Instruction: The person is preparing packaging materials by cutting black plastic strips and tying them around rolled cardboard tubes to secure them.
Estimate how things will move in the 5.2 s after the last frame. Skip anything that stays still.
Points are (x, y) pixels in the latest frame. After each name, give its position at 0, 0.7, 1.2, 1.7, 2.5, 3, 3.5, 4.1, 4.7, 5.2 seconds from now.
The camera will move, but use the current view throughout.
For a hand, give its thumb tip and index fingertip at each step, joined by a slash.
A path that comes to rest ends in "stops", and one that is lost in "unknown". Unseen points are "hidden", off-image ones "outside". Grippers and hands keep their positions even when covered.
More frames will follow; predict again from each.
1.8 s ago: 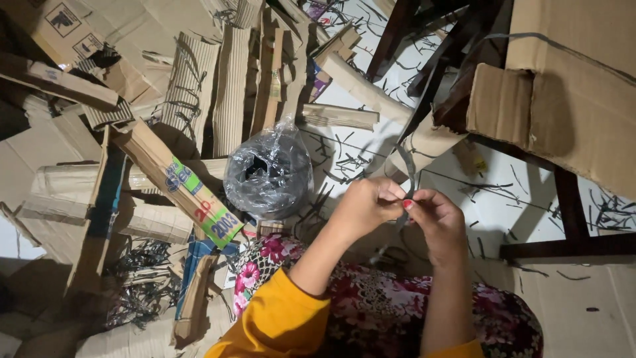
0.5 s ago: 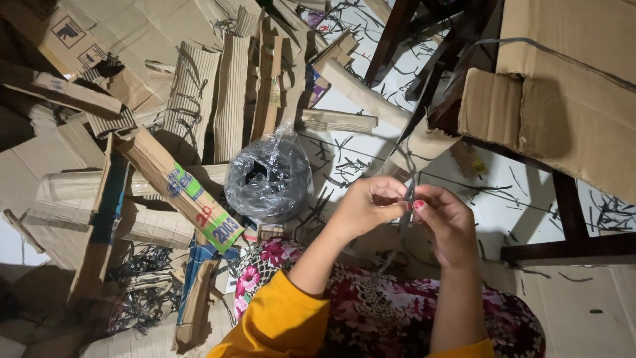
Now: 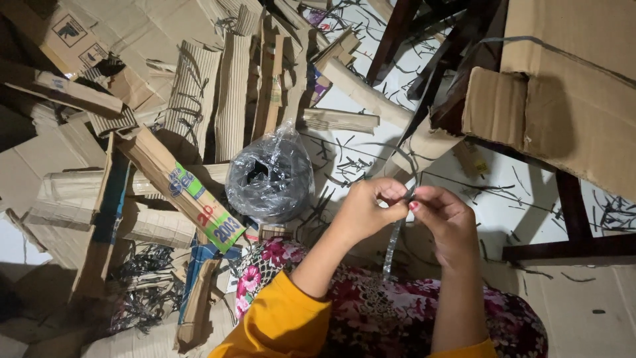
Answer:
black plastic strip: (407, 201) (410, 202) (403, 207) (405, 207) (406, 203) (394, 204) (399, 212) (410, 232) (416, 220) (413, 214)
left hand: (406, 208)/(406, 197) (407, 210)/(405, 199) (404, 212)/(396, 208) (407, 210)/(401, 205) (400, 211)/(407, 205) (390, 179)/(389, 185) (377, 170)/(377, 174) (401, 234)/(377, 212) (420, 221)/(418, 221) (411, 220)/(422, 205)
right hand: (413, 205)/(418, 193) (410, 204)/(416, 201) (407, 216)/(412, 206) (406, 216)/(411, 207) (416, 215)/(416, 212) (418, 208)/(422, 207) (422, 234)/(415, 218) (430, 235)/(420, 234) (424, 234)/(414, 231) (421, 227)/(413, 222)

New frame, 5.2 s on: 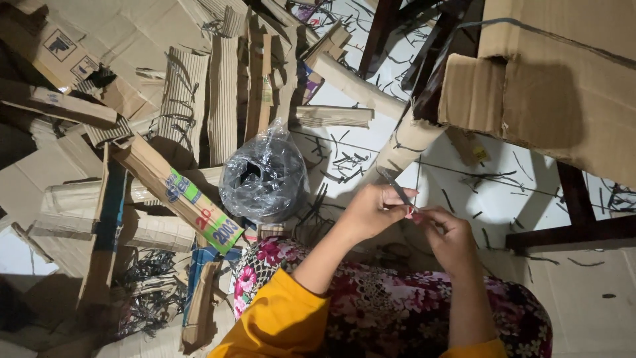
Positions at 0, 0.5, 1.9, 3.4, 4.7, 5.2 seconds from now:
black plastic strip: (409, 206) (431, 211) (380, 185) (383, 179) (370, 201) (371, 208)
left hand: (407, 213)/(418, 197) (368, 194)/(371, 182) (337, 189)/(335, 180) (348, 194)/(341, 189) (363, 213)/(361, 200) (351, 210)/(350, 207)
right hand: (420, 219)/(411, 214) (438, 219)/(434, 219) (407, 193)/(408, 192) (397, 204)/(395, 200) (374, 215)/(372, 218) (391, 212)/(386, 210)

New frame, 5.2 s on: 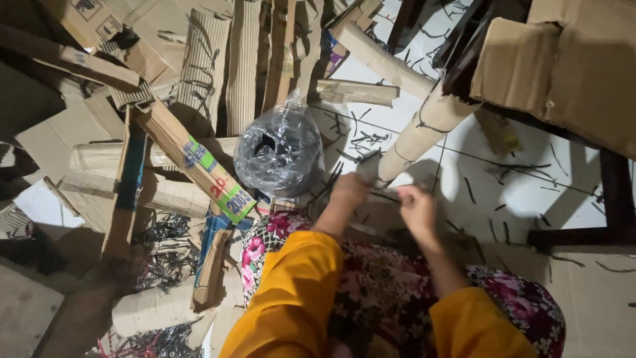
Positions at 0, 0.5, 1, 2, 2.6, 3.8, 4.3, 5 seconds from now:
black plastic strip: (383, 187) (391, 179) (399, 195) (396, 182) (403, 180) (394, 180) (392, 183) (387, 185)
left hand: (362, 188)/(362, 185) (376, 192)/(377, 195) (398, 193)/(399, 190) (390, 189)/(386, 183) (393, 188)/(389, 188) (380, 196)/(383, 179) (384, 195)/(386, 175) (372, 189)/(375, 192)
right hand: (403, 192)/(398, 190) (410, 183)/(405, 181) (407, 202)/(405, 198) (394, 186)/(398, 183) (405, 188)/(410, 188) (388, 184)/(398, 182) (385, 191)/(385, 187) (393, 189)/(392, 189)

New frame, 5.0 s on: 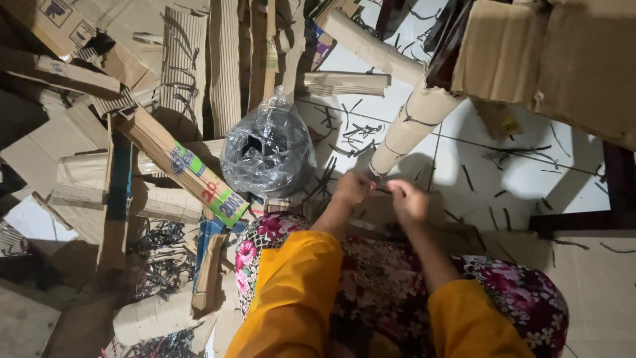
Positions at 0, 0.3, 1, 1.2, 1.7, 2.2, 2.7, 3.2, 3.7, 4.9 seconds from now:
black plastic strip: hidden hidden (414, 195) (414, 195) (414, 195) (414, 195) (414, 195) (415, 199) (406, 200) (374, 201)
black-handled scissors: (389, 235) (389, 235) (389, 235) (389, 235) (420, 234) (400, 217) (403, 226) (407, 244) hidden hidden
left hand: (369, 185)/(372, 188) (365, 190)/(366, 193) (381, 197)/(375, 204) (373, 193)/(371, 203) (362, 193)/(356, 193) (367, 188)/(366, 197) (362, 194)/(358, 200) (359, 217)/(356, 213) (419, 237)/(409, 222) (239, 224)/(224, 208)
right hand: (390, 185)/(388, 185) (404, 182)/(401, 180) (407, 236)/(404, 239) (403, 248)/(409, 245) (424, 245)/(418, 238) (420, 241)/(407, 229) (407, 227)/(406, 230) (423, 221)/(425, 219) (409, 208)/(406, 206) (388, 218)/(386, 213)

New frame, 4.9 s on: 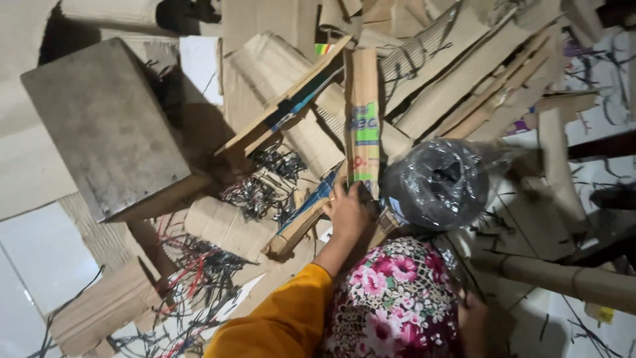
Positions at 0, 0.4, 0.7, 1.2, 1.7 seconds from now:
black plastic strip: (461, 278) (483, 305) outside outside outside
folded cardboard piece with green print: (365, 124) (436, 193) outside outside outside
left hand: (360, 208)/(357, 182) (429, 238)/(433, 227) outside outside outside
right hand: (457, 300)/(458, 295) (464, 308)/(472, 319) outside outside outside

